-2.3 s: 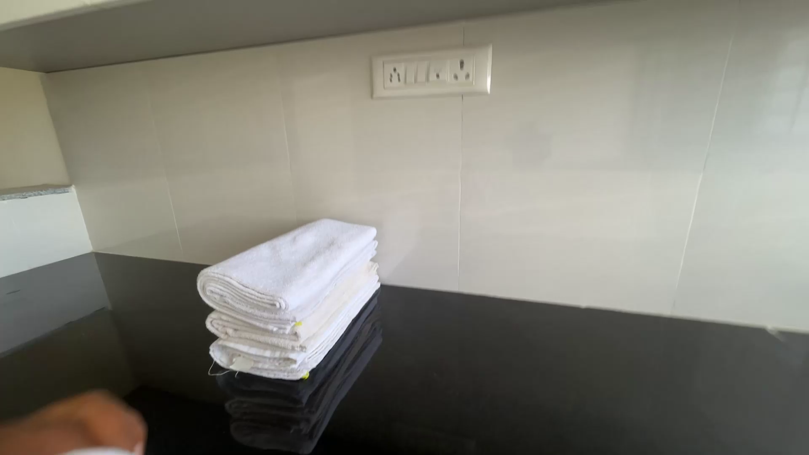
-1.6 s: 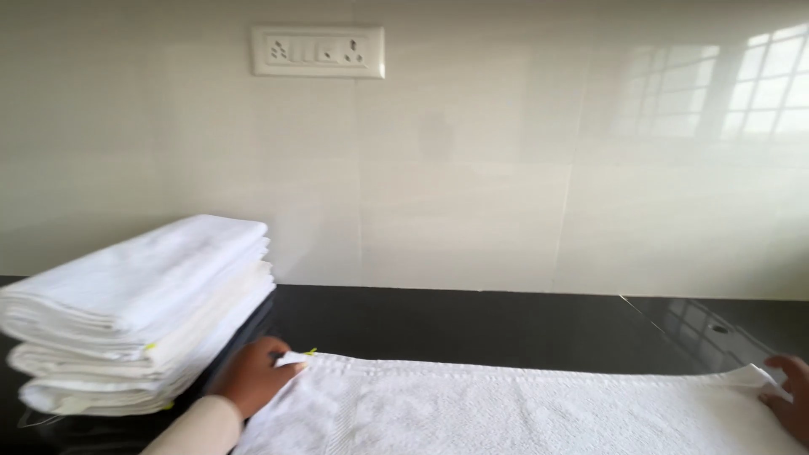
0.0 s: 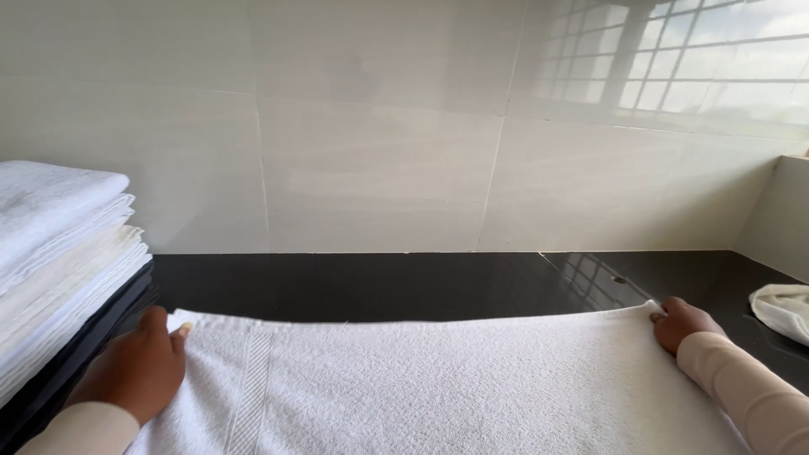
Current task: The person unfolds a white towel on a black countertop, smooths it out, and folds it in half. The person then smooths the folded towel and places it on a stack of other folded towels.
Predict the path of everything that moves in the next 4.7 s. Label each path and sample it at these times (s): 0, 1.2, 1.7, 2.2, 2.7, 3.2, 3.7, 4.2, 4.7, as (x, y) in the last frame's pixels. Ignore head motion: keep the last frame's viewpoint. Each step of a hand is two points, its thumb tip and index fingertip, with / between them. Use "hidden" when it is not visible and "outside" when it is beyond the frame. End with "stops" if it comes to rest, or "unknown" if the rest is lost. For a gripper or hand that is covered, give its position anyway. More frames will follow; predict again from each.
white terry towel: (436, 394) (445, 378) (445, 378) (445, 378) (445, 378) (432, 371) (414, 360) (413, 372) (401, 378)
left hand: (176, 333)/(151, 332) outside/(371, 399) unknown
right hand: (648, 316)/(658, 310) (406, 434)/(397, 369) (602, 354)/(601, 323) (525, 357)/(528, 320) (515, 355)/(514, 321) (419, 330)/(414, 323) (415, 320)/(415, 315) (405, 312)/(409, 313) (414, 318)/(416, 316)

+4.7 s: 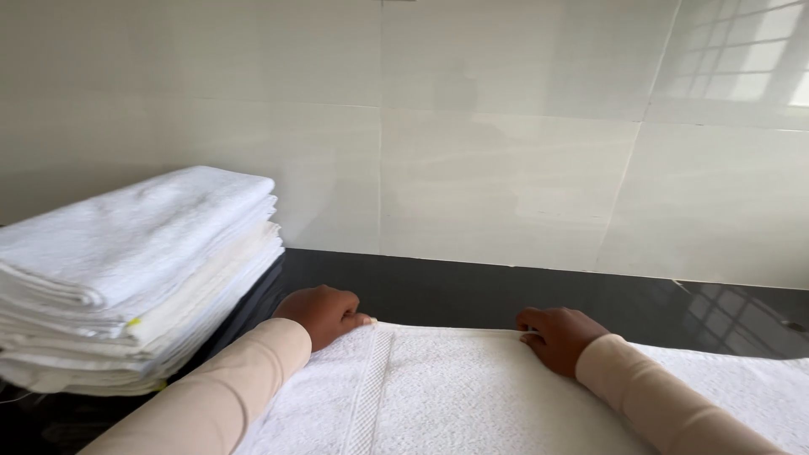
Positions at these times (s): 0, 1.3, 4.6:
white terry towel: (506, 398) (482, 408) (544, 398)
left hand: (376, 324)/(348, 328) (327, 312)/(304, 310) outside/(372, 388)
right hand: (520, 339)/(522, 337) (518, 336)/(529, 339) (708, 391)/(695, 338)

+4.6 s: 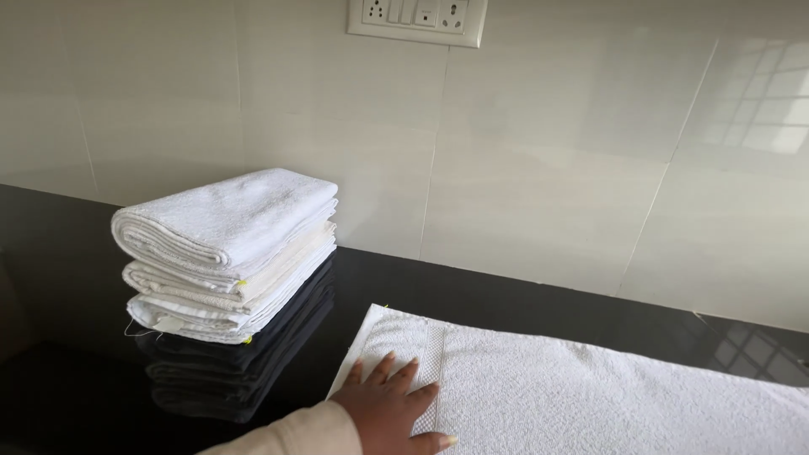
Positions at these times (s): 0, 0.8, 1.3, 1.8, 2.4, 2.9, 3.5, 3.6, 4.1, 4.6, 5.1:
left hand: (450, 435)/(439, 376) (483, 390)/(479, 354) (460, 377)/(447, 343) (447, 375)/(450, 329) (433, 383)/(433, 349) (439, 380)/(436, 344) outside/(487, 425) outside outside outside outside
right hand: (759, 426)/(748, 373) (501, 399)/(502, 349) (639, 393)/(638, 363) (689, 393)/(697, 368) (758, 428)/(755, 392) outside outside/(675, 430) outside outside outside outside

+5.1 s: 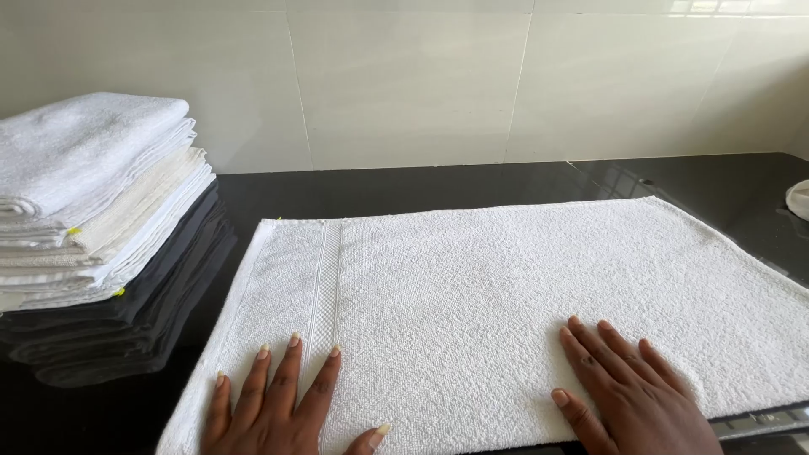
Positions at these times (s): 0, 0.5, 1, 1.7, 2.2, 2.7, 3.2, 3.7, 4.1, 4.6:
left hand: (370, 432)/(337, 344) (342, 415)/(330, 355) (327, 404)/(326, 362) (356, 420)/(336, 349) (342, 408)/(332, 353) (335, 406)/(337, 351) (360, 420)/(334, 347) (356, 413)/(329, 353) (395, 406)/(371, 347) (414, 382)/(404, 328)
right hand: (559, 392)/(565, 320) (553, 396)/(562, 322) (551, 395)/(563, 323) (556, 398)/(562, 325) (555, 400)/(570, 333) (554, 394)/(563, 328) (561, 392)/(569, 321) (562, 394)/(566, 329) (500, 380)/(515, 314) (431, 381)/(424, 321)

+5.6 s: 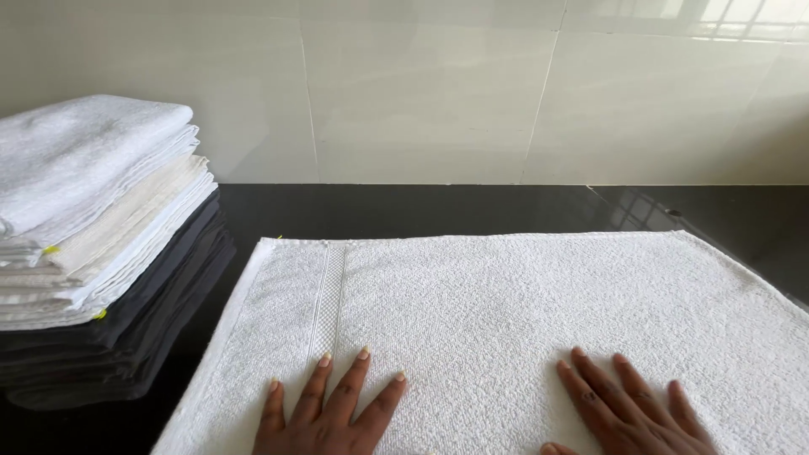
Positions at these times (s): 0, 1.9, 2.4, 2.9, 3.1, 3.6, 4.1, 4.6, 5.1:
right hand: (544, 449)/(564, 362) (729, 436)/(704, 386) (791, 428)/(756, 384) (646, 370)/(634, 305) (486, 353)/(489, 289) (470, 340)/(465, 276) (541, 305)/(538, 265) (454, 324)/(453, 272) (523, 277)/(521, 245)

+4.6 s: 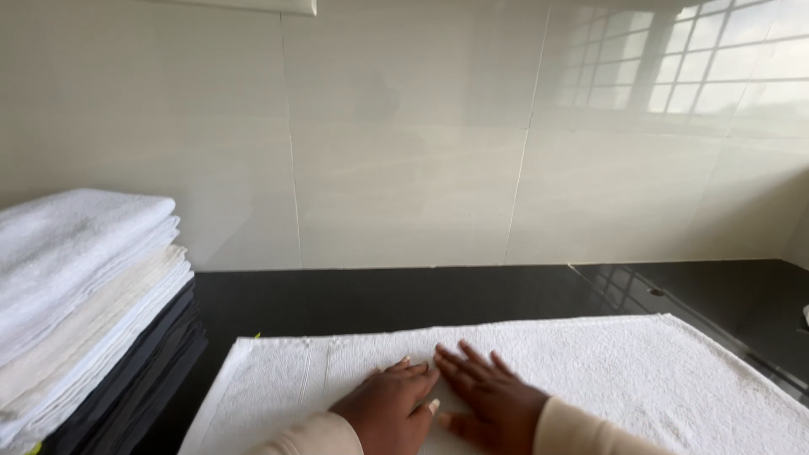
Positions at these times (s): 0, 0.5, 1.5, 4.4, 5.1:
white terry towel: (487, 394) (487, 394) (505, 376) (466, 410) (466, 410)
left hand: (434, 421)/(430, 388) (401, 395)/(394, 361) (298, 357)/(284, 346) outside outside
right hand: (450, 421)/(446, 360) (517, 364)/(512, 327) (662, 343)/(630, 324) outside outside

